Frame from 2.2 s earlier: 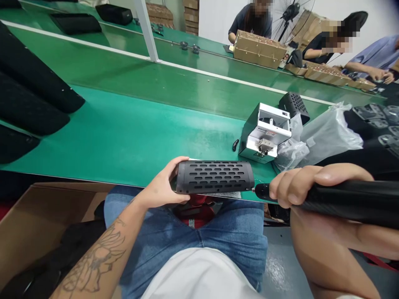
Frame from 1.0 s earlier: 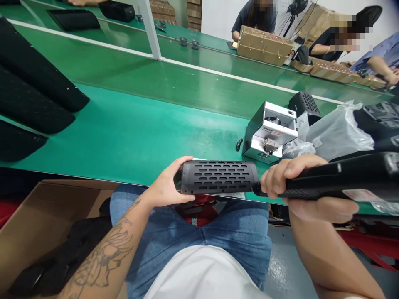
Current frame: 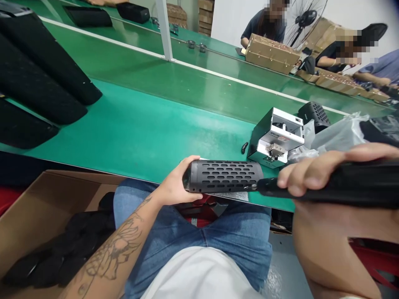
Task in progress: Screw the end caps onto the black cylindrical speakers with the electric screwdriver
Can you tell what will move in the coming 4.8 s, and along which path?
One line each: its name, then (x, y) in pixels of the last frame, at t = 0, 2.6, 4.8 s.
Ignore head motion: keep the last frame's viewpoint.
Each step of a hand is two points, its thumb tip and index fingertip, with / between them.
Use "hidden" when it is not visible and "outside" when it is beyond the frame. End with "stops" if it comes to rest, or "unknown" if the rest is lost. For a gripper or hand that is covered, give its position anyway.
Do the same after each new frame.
black perforated cylindrical speaker: (223, 176) (223, 175) (231, 187)
black electric screwdriver: (337, 184) (292, 189) (341, 125)
left hand: (202, 196)/(200, 158) (203, 196)/(200, 158) (224, 249)/(231, 221)
right hand: outside/(355, 157) (342, 198)/(299, 161) (359, 105)/(342, 112)

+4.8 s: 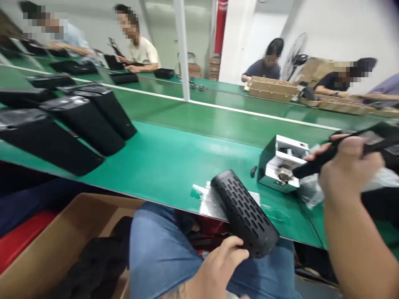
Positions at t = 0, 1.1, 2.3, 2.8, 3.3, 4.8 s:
black perforated cylindrical speaker: (244, 213) (239, 194) (242, 194) (244, 195) (242, 195) (236, 197)
black electric screwdriver: (340, 152) (335, 200) (318, 185) (337, 155) (356, 177) (293, 206)
left hand: (242, 292)/(247, 254) (240, 211)/(239, 181) (239, 212)/(239, 182) (238, 212)/(239, 181) (235, 217)/(239, 180) (234, 216)/(231, 183)
right hand: (349, 136)/(337, 141) (394, 218)/(327, 183) (317, 198)/(294, 183) (336, 149)/(329, 150) outside/(347, 162) (286, 230)/(261, 200)

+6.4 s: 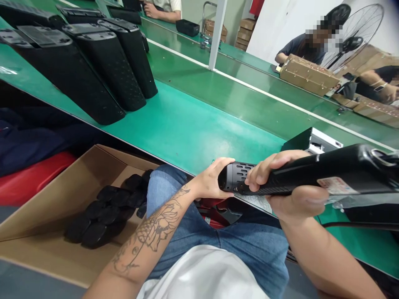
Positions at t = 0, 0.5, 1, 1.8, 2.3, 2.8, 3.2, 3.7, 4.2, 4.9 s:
black perforated cylindrical speaker: (241, 177) (235, 174) (331, 144) (299, 74) (345, 57) stops
black electric screwdriver: (302, 175) (291, 171) outside (254, 163) (256, 167) (251, 168) stops
left hand: (232, 196)/(236, 162) (232, 196)/(236, 160) (220, 189)/(226, 157) (256, 112)/(247, 96) (246, 128)/(245, 124) (239, 154)/(243, 152) (238, 155)/(240, 153) (239, 156)/(240, 154) (235, 156)/(238, 156) (237, 156)/(242, 154)
right hand: (310, 195)/(274, 166) (283, 192)/(261, 171) unknown

